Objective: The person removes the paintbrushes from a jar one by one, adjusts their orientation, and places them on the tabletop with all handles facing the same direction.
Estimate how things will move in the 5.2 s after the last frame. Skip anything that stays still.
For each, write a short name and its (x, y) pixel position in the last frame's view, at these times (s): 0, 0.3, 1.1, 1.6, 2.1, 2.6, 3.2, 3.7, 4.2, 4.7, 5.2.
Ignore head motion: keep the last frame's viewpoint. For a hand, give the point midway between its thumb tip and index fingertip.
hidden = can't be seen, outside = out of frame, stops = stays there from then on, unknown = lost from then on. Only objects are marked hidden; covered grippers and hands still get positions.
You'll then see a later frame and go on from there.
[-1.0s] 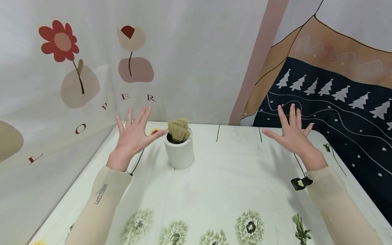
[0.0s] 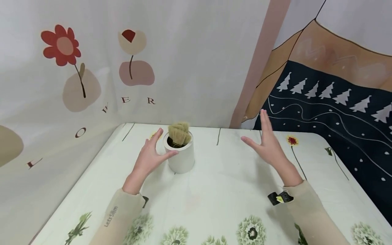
medium paintbrush with orange handle: hidden hidden hidden (182, 133) (175, 134) (174, 124) (176, 94) (211, 111) (219, 124) (220, 132) (220, 138)
left hand: (163, 141) (165, 141) (171, 139) stops
right hand: (247, 123) (224, 126) (183, 134) (178, 136) (178, 135) (184, 123) (208, 99) (228, 102) (230, 112) (228, 119) (226, 126)

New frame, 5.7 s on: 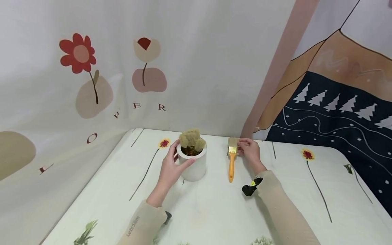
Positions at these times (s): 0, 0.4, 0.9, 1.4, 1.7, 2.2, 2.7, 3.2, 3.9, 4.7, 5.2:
narrow paintbrush with orange handle: hidden hidden hidden hidden hidden hidden (198, 148) (197, 150) (203, 135) (227, 129) (240, 135)
right hand: (233, 142) (232, 144) (234, 144) (233, 144) (228, 136) (202, 139) (194, 144) (194, 143) (208, 118) (238, 109) (248, 112)

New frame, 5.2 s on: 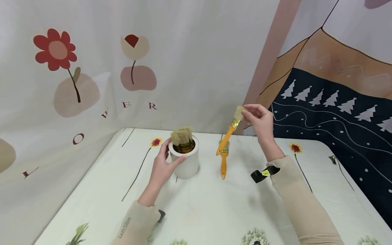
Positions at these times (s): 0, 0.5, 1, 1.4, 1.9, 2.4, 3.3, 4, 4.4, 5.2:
narrow paintbrush with orange handle: (231, 131) (242, 131) (242, 141) (239, 147) (241, 153) (241, 155) (241, 159) stops
right hand: (238, 109) (241, 115) (240, 124) (236, 130) (233, 137) (233, 141) (235, 139) (220, 134) (203, 133) (171, 139)

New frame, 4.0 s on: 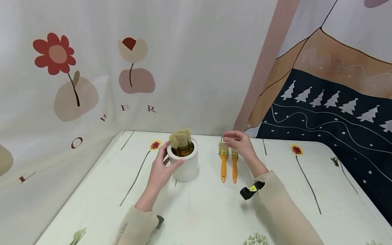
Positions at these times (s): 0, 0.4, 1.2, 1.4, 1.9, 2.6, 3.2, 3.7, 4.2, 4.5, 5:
narrow paintbrush with orange handle: hidden hidden (176, 147) (176, 147) (179, 148) (197, 128) (219, 126) (236, 130) (245, 136) (246, 142) (247, 150)
right hand: (220, 136) (202, 135) (170, 142) (169, 144) (177, 135) (202, 110) (224, 109) (240, 114) (248, 121) (250, 126) (249, 133)

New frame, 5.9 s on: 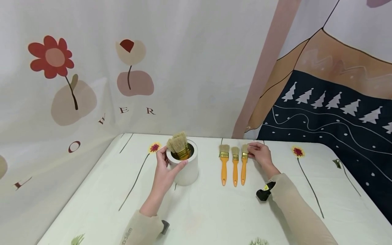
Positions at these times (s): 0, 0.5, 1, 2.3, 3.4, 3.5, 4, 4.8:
wide paintbrush with orange handle: hidden hidden hidden (184, 151) (185, 156) (186, 156) (192, 147) (240, 114)
right hand: (244, 147) (244, 144) (235, 136) (174, 146) (179, 150) (180, 149) (188, 134) (245, 102)

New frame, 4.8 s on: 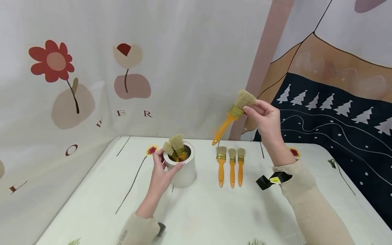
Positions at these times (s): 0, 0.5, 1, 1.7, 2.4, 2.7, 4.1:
wide paintbrush with orange handle: (233, 116) (252, 131) (254, 156) (251, 162) (250, 159) stops
wide paintbrush with orange handle: (182, 154) (182, 154) (182, 154) (182, 154) (182, 154) (182, 154) (189, 137)
right hand: (240, 104) (258, 121) (256, 147) (251, 153) (235, 132) (211, 128) (188, 118)

